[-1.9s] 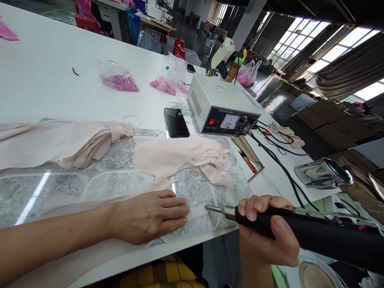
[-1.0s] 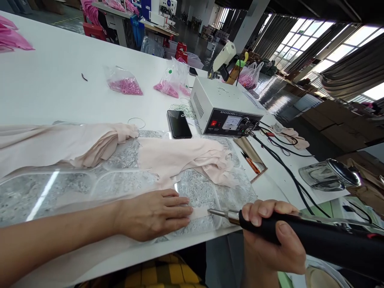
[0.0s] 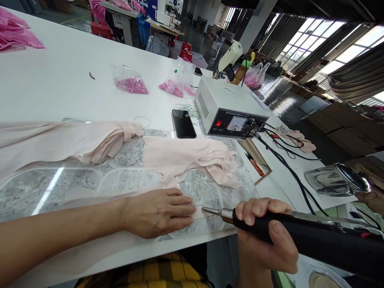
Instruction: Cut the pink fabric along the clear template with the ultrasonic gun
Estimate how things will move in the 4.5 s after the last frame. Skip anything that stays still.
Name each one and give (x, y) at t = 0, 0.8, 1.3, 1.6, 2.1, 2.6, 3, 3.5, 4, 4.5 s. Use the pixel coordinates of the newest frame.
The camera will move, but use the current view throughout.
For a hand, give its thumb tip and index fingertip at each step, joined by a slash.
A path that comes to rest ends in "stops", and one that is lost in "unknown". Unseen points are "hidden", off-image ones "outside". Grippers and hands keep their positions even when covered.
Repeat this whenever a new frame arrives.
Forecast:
black ultrasonic cutting gun: (309, 235) (316, 247) (313, 247) (323, 253) (335, 248) (327, 236) (324, 227) (317, 216) (321, 210) (319, 208)
single sheer pale pink fabric piece: (105, 248) (105, 248) (105, 248) (105, 248) (121, 233) (129, 211) stops
left hand: (184, 225)/(192, 222) (184, 226)/(191, 223) (183, 226)/(192, 223) (185, 227)/(192, 224) (185, 212)/(194, 208) (186, 212)/(199, 203) (184, 212)/(198, 203) (181, 213)/(190, 212) (184, 213)/(181, 209) (184, 211)/(180, 205)
right hand: (273, 221)/(271, 213) (283, 235)/(281, 228) (279, 233)/(277, 226) (287, 236)/(288, 228) (288, 220)/(290, 213) (285, 212)/(286, 205) (284, 205)/(284, 200) (280, 198)/(281, 194) (282, 194)/(283, 190) (282, 191)/(280, 187)

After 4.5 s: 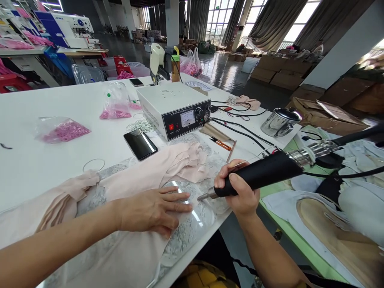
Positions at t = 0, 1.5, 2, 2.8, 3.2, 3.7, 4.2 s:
black ultrasonic cutting gun: (259, 174) (254, 195) (248, 196) (242, 203) (236, 212) (234, 213) (233, 222)
left hand: (173, 236)/(169, 231) (173, 234)/(170, 232) (171, 240)/(168, 236) (171, 241)/(168, 238) stops
right hand: (232, 174)/(231, 169) (230, 195)/(227, 186) (225, 197)/(225, 191) (218, 204)/(219, 199) (216, 213)/(214, 204) (212, 215)/(213, 207) (210, 220)/(211, 215)

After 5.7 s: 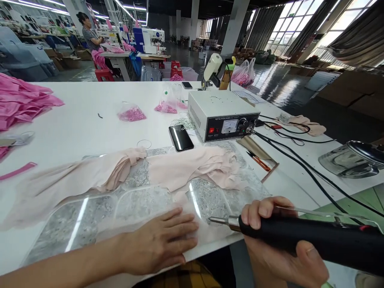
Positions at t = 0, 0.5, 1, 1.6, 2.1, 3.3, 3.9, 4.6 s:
black ultrasonic cutting gun: (315, 237) (296, 228) (288, 223) (289, 216) (294, 217) (292, 219) (276, 200) (268, 196)
single sheer pale pink fabric piece: (141, 224) (150, 239) (157, 255) (158, 253) (164, 246) stops
left hand: (187, 258)/(197, 241) (169, 199)/(186, 196) (181, 221)/(189, 212) (179, 223)/(184, 214) (189, 217)/(200, 211) (189, 214)/(200, 208) stops
right hand: (305, 237)/(275, 203) (279, 229)/(261, 202) (274, 222)/(258, 198) (274, 214)/(259, 193) (281, 214)/(268, 194) (273, 212)/(259, 197) (252, 191)/(248, 182) (241, 187)/(240, 182)

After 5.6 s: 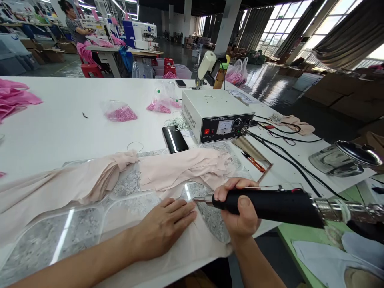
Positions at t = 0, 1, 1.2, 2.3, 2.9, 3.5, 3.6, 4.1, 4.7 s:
black ultrasonic cutting gun: (267, 205) (275, 206) (282, 207) (294, 215) (289, 215) (320, 229) (317, 229) (307, 227) (351, 252)
single sheer pale pink fabric piece: (157, 261) (157, 261) (157, 261) (157, 261) (157, 261) (157, 261) (157, 261) (157, 261) (161, 249)
left hand: (184, 224)/(197, 216) (185, 225)/(200, 220) (185, 226)/(199, 221) (183, 224)/(200, 221) (182, 224)/(202, 220) (180, 222)/(204, 224) (179, 223)/(204, 225) (179, 223)/(205, 224) (175, 215)/(201, 218)
right hand: (241, 195)/(239, 189) (249, 196)/(245, 189) (258, 202)/(249, 194) (266, 211)/(258, 200) (261, 211)/(253, 201) (288, 222)/(275, 209) (288, 222)/(274, 209) (276, 222)/(266, 210) (321, 244)/(299, 227)

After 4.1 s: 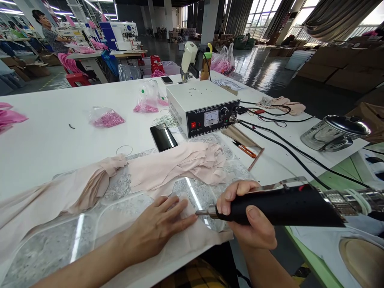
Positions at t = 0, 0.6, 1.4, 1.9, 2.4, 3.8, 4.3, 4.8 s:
black ultrasonic cutting gun: (278, 207) (318, 226) (329, 250) (313, 233) (286, 223) hidden hidden (300, 235)
single sheer pale pink fabric piece: (155, 259) (156, 247) (135, 231) (136, 231) (132, 232) (141, 233) (140, 231) (133, 241)
left hand: (171, 220)/(197, 217) (166, 213)/(192, 212) (192, 236)/(200, 225) (193, 239)/(202, 225) (195, 242)/(201, 225) (202, 243)/(205, 224) (209, 251)/(213, 225) (215, 269)/(214, 225)
right hand: (251, 206)/(242, 197) (291, 222)/(273, 208) (297, 248)/(274, 227) (283, 229)/(268, 213) (257, 219)/(249, 207) unknown

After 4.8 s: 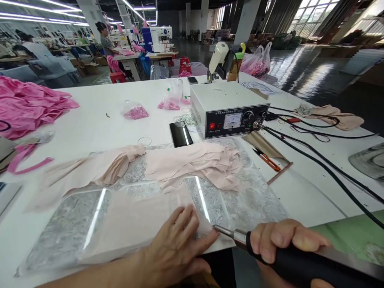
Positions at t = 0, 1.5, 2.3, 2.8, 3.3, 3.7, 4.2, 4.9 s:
black ultrasonic cutting gun: (321, 266) (343, 273) (361, 284) (340, 267) (327, 262) (316, 255) (312, 255) (300, 245)
left hand: (211, 273)/(217, 229) (209, 270)/(217, 230) (212, 279)/(219, 229) (214, 286)/(220, 228) (214, 286)/(221, 228) (215, 287)/(219, 229) (215, 287)/(218, 229) outside/(216, 230)
right hand: (322, 274)/(298, 247) (313, 267)/(295, 240) (344, 283)/(319, 256) (326, 268)/(303, 242) (300, 257)/(286, 239) (288, 249)/(274, 235) (276, 245)/(266, 233) (262, 232)/(253, 220)

